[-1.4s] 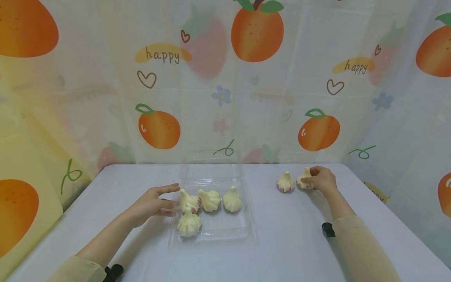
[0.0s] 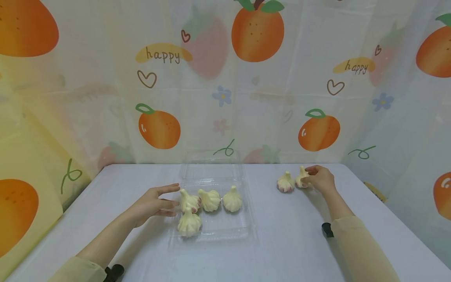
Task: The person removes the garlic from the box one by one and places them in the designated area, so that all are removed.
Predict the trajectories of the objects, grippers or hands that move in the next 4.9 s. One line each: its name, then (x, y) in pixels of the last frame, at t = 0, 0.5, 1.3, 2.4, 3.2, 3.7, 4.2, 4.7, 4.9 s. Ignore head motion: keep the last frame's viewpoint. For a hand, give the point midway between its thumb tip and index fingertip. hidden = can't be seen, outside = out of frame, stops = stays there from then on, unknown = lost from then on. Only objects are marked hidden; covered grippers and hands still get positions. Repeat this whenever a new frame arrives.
right hand: (299, 175) (300, 165) (292, 153) (233, 170) (194, 200) (182, 211) (183, 216) (184, 220) (185, 221)

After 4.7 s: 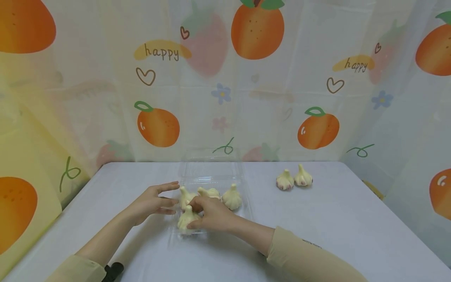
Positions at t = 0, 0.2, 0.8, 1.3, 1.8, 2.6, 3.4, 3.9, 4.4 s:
white garlic bulb: (188, 222) (189, 222) (188, 223) (188, 224) (189, 220) (194, 207) (209, 191) (225, 177) (241, 167)
right hand: (183, 218) (184, 219) (181, 219) (179, 218) (181, 211) (187, 197) (203, 182) (218, 169) (235, 158)

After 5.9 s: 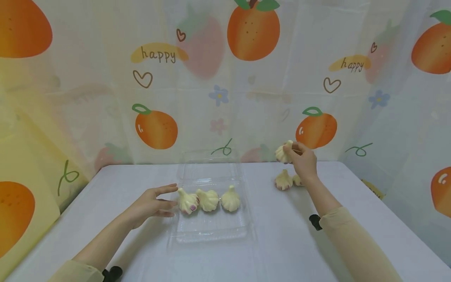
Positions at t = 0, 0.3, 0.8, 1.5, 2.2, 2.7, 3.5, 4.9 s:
white garlic bulb: (285, 154) (295, 152) (309, 156) (323, 166) (321, 172) (321, 176) (320, 179) (321, 180)
right hand: (280, 145) (292, 144) (308, 149) (321, 158) (320, 164) (318, 168) (318, 171) (327, 159)

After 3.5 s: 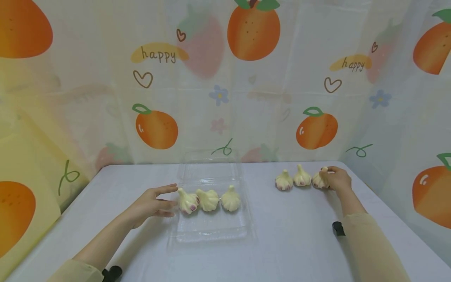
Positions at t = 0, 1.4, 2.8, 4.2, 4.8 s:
right hand: (318, 171) (327, 159) (239, 159) (219, 185) (219, 189)

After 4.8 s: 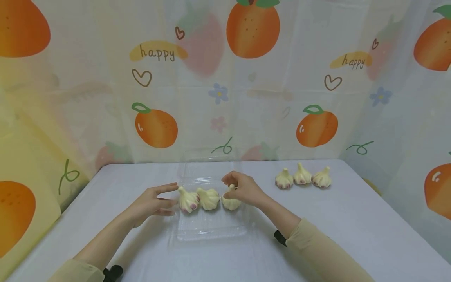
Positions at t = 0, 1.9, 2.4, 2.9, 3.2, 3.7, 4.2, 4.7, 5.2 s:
white garlic bulb: (231, 200) (229, 199) (229, 195) (230, 189) (231, 185) (239, 178) (249, 176) (258, 176) (268, 179)
right hand: (219, 188) (222, 189) (222, 185) (224, 179) (226, 175) (235, 168) (246, 166) (255, 166) (264, 169)

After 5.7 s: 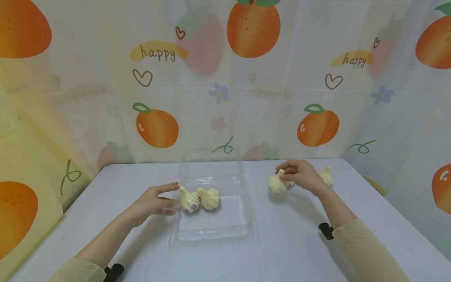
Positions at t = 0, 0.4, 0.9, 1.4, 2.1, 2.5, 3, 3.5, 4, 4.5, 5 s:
white garlic bulb: (278, 183) (285, 188) (290, 193) (291, 196) stops
right hand: (273, 173) (280, 177) (285, 182) (285, 185) (285, 186) (284, 185) (283, 177) (274, 164) (250, 153) (222, 146) (203, 151)

